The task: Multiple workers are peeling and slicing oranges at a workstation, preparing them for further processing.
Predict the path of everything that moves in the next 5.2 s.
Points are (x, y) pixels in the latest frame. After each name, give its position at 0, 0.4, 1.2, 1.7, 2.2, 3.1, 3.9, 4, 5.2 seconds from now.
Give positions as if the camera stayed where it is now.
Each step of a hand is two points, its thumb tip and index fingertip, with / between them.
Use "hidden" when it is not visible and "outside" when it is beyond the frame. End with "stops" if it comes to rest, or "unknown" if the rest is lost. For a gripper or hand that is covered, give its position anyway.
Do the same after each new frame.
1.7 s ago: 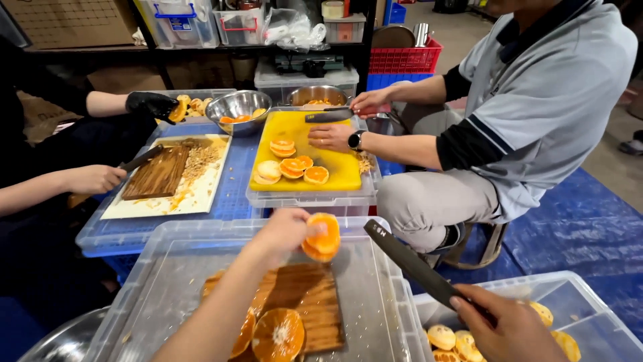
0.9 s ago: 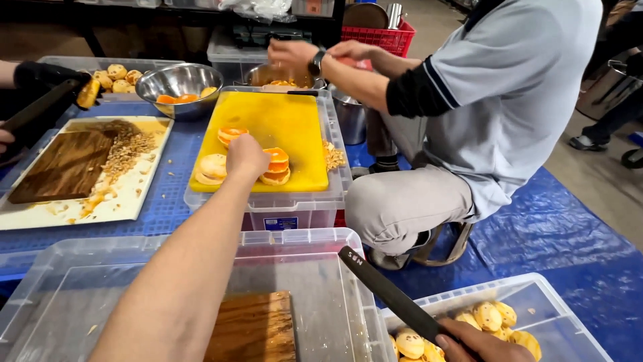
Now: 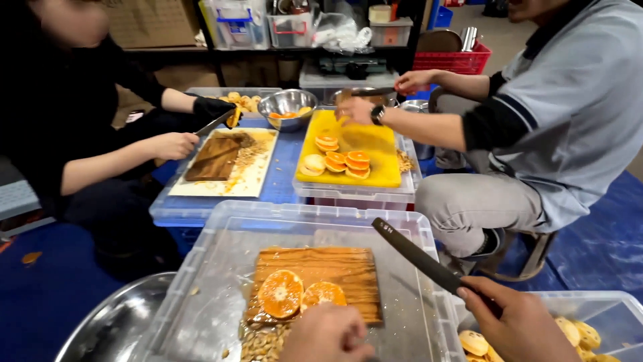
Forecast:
black-bladed knife with red handle: (426, 263) (427, 271) (429, 269) (416, 277) (405, 282) (383, 299) (381, 305) (386, 303) (403, 297)
round orange slice: (325, 300) (325, 300) (325, 300) (325, 300) (322, 285) (315, 264) (316, 268) (322, 265) (325, 254)
left hand: (365, 349)/(356, 341) outside/(374, 352) (340, 333)/(336, 290) (334, 333)/(326, 296) (330, 275)/(322, 277) (314, 252)/(316, 252) (319, 255)/(321, 251) (323, 254)/(322, 247) (323, 248)/(319, 241)
right hand: (466, 297)/(462, 289) (470, 308)/(465, 297) (471, 301)/(466, 291) (454, 306)/(449, 299) (442, 311)/(435, 301) (418, 324)/(412, 314) (413, 327)/(405, 329) (419, 326)/(407, 327) (437, 319)/(425, 319)

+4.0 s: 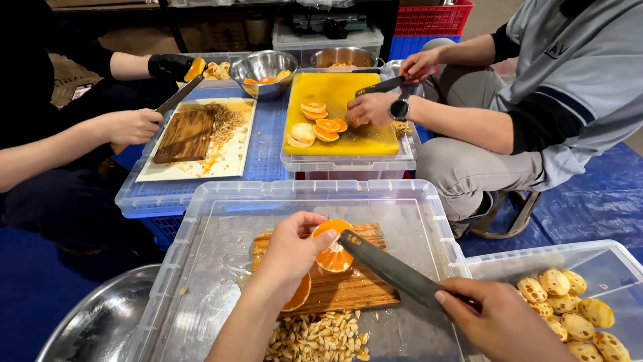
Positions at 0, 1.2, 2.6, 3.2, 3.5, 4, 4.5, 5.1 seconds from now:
black-bladed knife with red handle: (402, 277) (420, 268) (405, 277) (403, 280) (398, 287) (388, 281) (390, 276) (416, 285)
round orange slice: (334, 245) (336, 233) (336, 234) (338, 234) (335, 229) (332, 216) (338, 209) (335, 244)
left hand: (333, 232)/(330, 225) (332, 225)/(325, 218) (331, 225)/(322, 222) (332, 226)/(325, 225) (331, 226)/(325, 225) (330, 219)/(323, 223) (334, 220)/(331, 225) (332, 224)/(326, 225)
right hand: (441, 297)/(426, 299) (459, 289)/(445, 289) (445, 297)/(435, 289) (440, 301)/(429, 300) (428, 306)/(416, 318) (417, 310)/(414, 316) (423, 301)/(406, 313) (456, 308)/(435, 311)

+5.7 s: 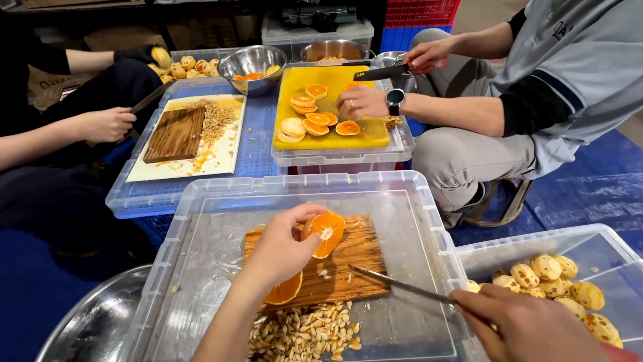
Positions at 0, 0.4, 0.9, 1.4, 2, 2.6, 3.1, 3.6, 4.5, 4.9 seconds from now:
black-bladed knife with red handle: (412, 289) (417, 247) (381, 280) (407, 257) (392, 265) (392, 264) (395, 259) (395, 269) (411, 295) (411, 274)
round orange slice: (325, 233) (319, 228) (291, 215) (323, 238) (322, 241) (321, 243) (324, 247) (329, 250) (343, 261) (324, 234)
left hand: (316, 233)/(330, 213) (310, 226)/(316, 210) (283, 210)/(285, 195) (318, 227)/(321, 220) (314, 230)/(317, 220) (319, 231)/(323, 224) (312, 235)/(324, 220) (325, 241)/(324, 220) (338, 253)/(337, 240) (319, 222)/(317, 218)
right hand: (466, 315)/(449, 294) (457, 277)/(446, 262) (425, 298)/(410, 280) (445, 287)/(441, 287) (427, 290)/(425, 303) (427, 284)/(423, 290) (435, 281)/(426, 273) (439, 295)/(429, 286) (468, 311)/(457, 305) (462, 299)/(456, 296)

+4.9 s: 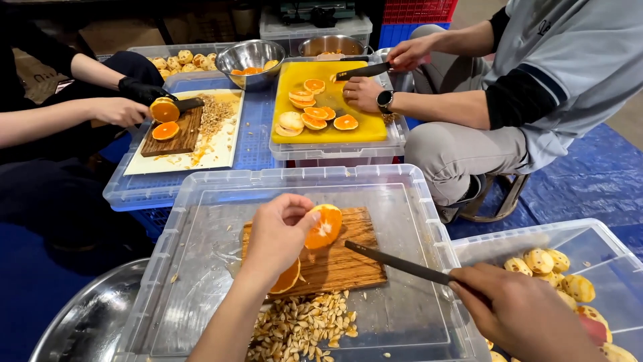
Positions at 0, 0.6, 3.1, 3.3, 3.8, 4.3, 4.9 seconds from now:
black-bladed knife with red handle: (408, 266) (406, 278) hidden (445, 268) (407, 238) (403, 241) (399, 235)
left hand: (318, 214)/(315, 210) (302, 224)/(316, 211) (315, 236)/(327, 211) (306, 233)/(325, 213) (300, 234)/(321, 212) (317, 225)/(326, 217) (305, 220)/(320, 205)
right hand: (457, 290)/(451, 287) (450, 302)/(438, 282) unknown

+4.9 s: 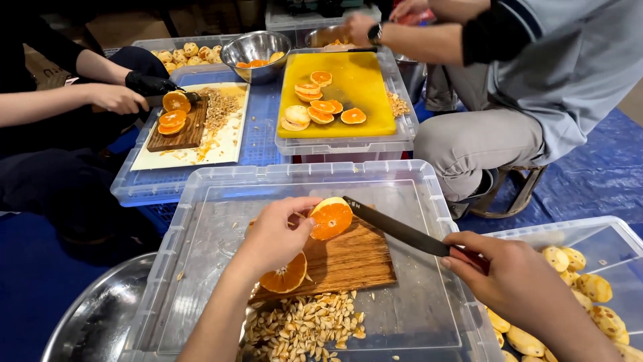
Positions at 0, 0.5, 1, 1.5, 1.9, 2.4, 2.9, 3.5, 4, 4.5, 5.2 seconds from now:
black-bladed knife with red handle: (410, 235) (411, 235) (411, 236) (407, 231) (400, 248) (400, 255) (403, 261) (423, 251) (409, 254) (418, 248) (425, 239)
round orange slice: (331, 218) (335, 223) (330, 245) (332, 246) (328, 234) (330, 233) (329, 235) (326, 235) (326, 236) (337, 231) (354, 231)
left hand: (312, 220)/(328, 204) (313, 231)/(332, 217) (322, 235)/(326, 210) (323, 235)/(324, 218) (324, 218)/(327, 216) (323, 222)/(333, 211) (327, 225)/(336, 215) (314, 227)/(330, 211) (317, 228)/(330, 218) (322, 248)/(339, 205) (338, 238)/(353, 206)
right hand: (447, 263)/(448, 252) (450, 263)/(451, 253) (451, 264)/(451, 254) (450, 264)/(452, 258) (445, 275)/(454, 284) (443, 283)/(442, 284) (447, 285)/(441, 289) (466, 274)/(466, 283) (456, 280)/(458, 289) (460, 273)/(462, 285) (466, 266)/(468, 276)

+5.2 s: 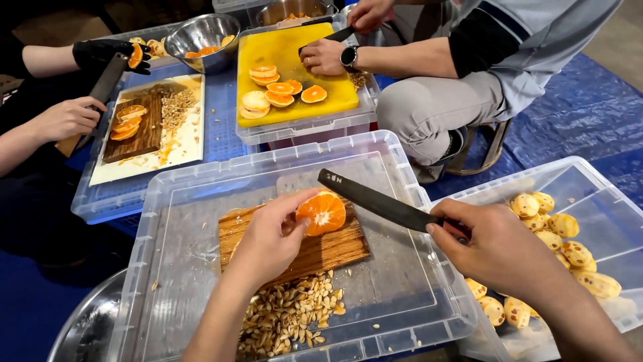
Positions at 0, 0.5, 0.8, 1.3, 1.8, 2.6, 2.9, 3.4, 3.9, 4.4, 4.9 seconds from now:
black-bladed knife with red handle: (392, 209) (376, 229) (377, 227) (379, 231) (376, 233) (402, 251) (401, 233) (394, 217) (379, 227) (384, 234) (386, 233)
round orange slice: (321, 213) (308, 213) (307, 213) (307, 220) (305, 219) (310, 209) (312, 208) (309, 208) (307, 210) (310, 219) (305, 218)
left hand: (306, 222)/(318, 188) (295, 205)/(294, 189) (296, 203)/(294, 188) (300, 212)/(304, 202) (305, 213)/(305, 203) (288, 212)/(292, 181) (305, 221)/(309, 188) (301, 208)/(301, 182) (305, 207)/(299, 186) (306, 214)/(309, 187) (305, 209)/(309, 196)
right hand: (432, 230)/(436, 239) (418, 246)/(422, 254) (420, 246)/(424, 255) (419, 240)/(425, 258) (414, 244)/(418, 264) (445, 255)/(448, 257) (448, 242)/(449, 248) (436, 239)/(438, 245) (419, 247)/(424, 258) (421, 249)/(427, 268) (423, 244)/(428, 262)

